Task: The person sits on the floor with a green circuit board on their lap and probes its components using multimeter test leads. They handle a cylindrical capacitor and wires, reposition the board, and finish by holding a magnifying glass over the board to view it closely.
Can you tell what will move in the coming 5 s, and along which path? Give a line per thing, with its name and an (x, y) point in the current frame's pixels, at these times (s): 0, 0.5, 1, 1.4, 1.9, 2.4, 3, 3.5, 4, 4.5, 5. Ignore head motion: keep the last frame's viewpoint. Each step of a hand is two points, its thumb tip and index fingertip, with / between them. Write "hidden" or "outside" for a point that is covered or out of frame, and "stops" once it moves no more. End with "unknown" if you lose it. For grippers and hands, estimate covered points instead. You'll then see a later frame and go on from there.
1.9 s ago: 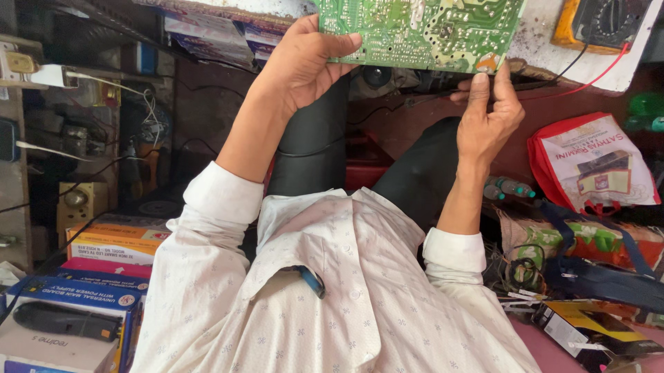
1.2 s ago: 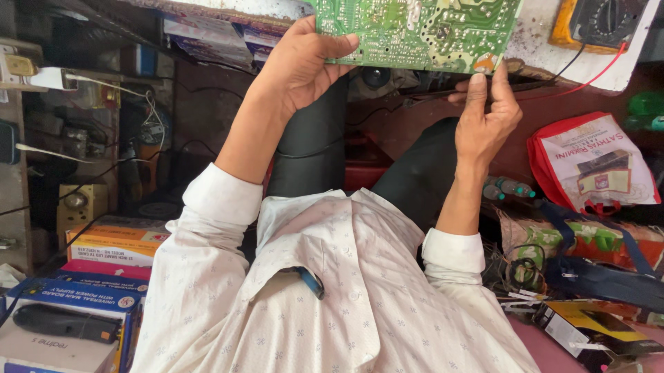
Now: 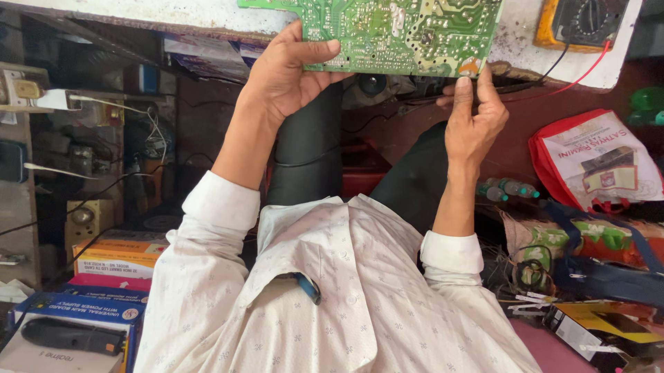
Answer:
green circuit board: (396, 31) (392, 38) (389, 53) (383, 59) (399, 62) (377, 59) (343, 58) hidden hidden hidden hidden
left hand: (332, 44)/(343, 22) (321, 29)/(340, 11) (303, 42)/(330, 30) (325, 66)/(334, 52) (327, 60)/(336, 49) (356, 66)/(363, 53) (361, 56)/(376, 51) (367, 56)/(380, 55) (367, 57)/(381, 54) (369, 55)/(380, 64) (370, 54)/(378, 68)
right hand: (464, 76)/(473, 54) (461, 76)/(470, 53) (461, 73)/(472, 49) (458, 71)/(475, 46) (444, 90)/(463, 68) (429, 68)/(431, 57) (437, 69)/(439, 72) (451, 75)/(454, 81) (439, 73)/(442, 75) (443, 77)/(444, 82) (450, 70)/(462, 85)

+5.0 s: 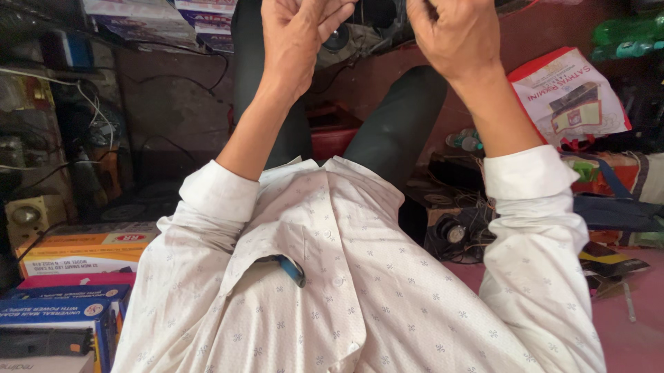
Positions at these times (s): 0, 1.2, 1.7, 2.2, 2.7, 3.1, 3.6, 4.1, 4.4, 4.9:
metal tweezers: hidden hidden hidden hidden (381, 39) (379, 4) outside (372, 3) (379, 1) outside
left hand: outside/(331, 1) outside outside (360, 14)/(359, 4) (372, 21)/(378, 24) outside outside outside outside outside
right hand: outside/(426, 14) (392, 4)/outside unknown

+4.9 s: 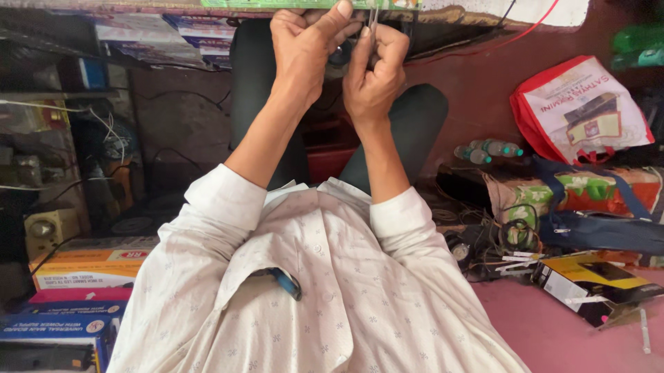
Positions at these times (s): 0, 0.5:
left hand: (345, 4)/(338, 23) (346, 5)/(346, 2)

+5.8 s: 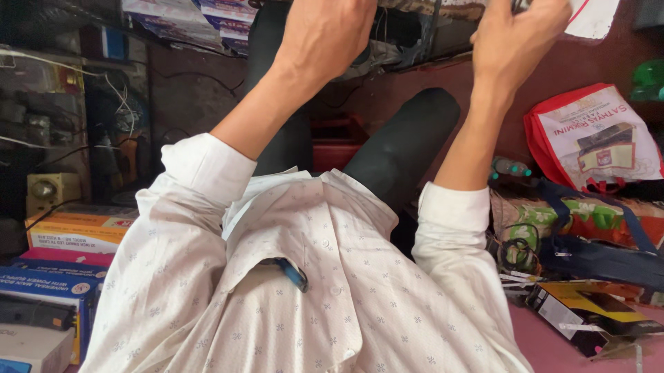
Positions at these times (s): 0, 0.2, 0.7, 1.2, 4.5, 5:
metal tweezers: (518, 5) (435, 7) (386, 12) (388, 13) hidden hidden
right hand: outside (437, 17)/outside (386, 25)/(388, 20) (385, 27)/(392, 22) unknown

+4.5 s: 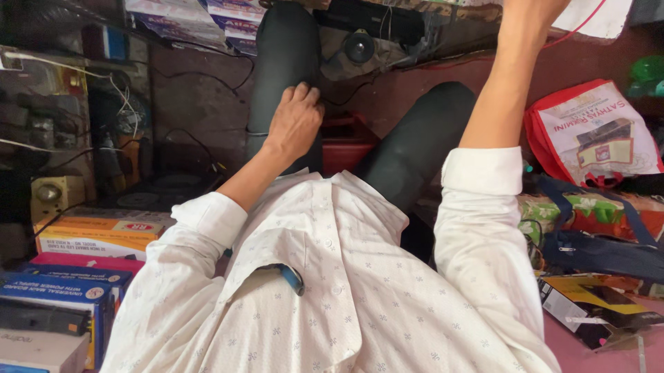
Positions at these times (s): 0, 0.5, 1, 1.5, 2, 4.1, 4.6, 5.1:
thin dark cable: (257, 134) (257, 134) (275, 136) (291, 139) (261, 143) hidden hidden hidden
left hand: (312, 120)/(315, 111) (307, 147)/(308, 141) (292, 136)/(290, 131) (262, 130)/(264, 116) (181, 114)/(173, 100) unknown

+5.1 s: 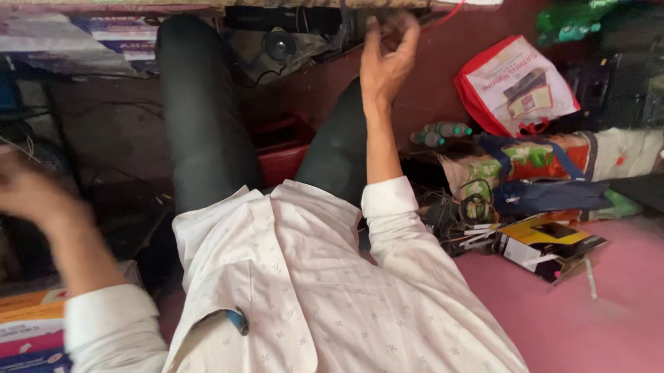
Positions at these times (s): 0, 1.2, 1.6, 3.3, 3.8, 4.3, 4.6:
black multimeter probe with lead: hidden (188, 112) (106, 35) (29, 18) (10, 10) outside outside
red multimeter probe with lead: hidden hidden hidden (438, 83) (314, 45) (297, 41) (288, 41)
left hand: (32, 129)/(29, 134) (208, 103)/(191, 98) (119, 56)/(102, 10) outside/(82, 7) unknown
right hand: (383, 15)/(399, 12) (343, 113)/(333, 102) (405, 2)/(414, 18) (449, 88)/(449, 77) (303, 37)/(316, 36) (285, 25)/(294, 31) (276, 31)/(286, 34)

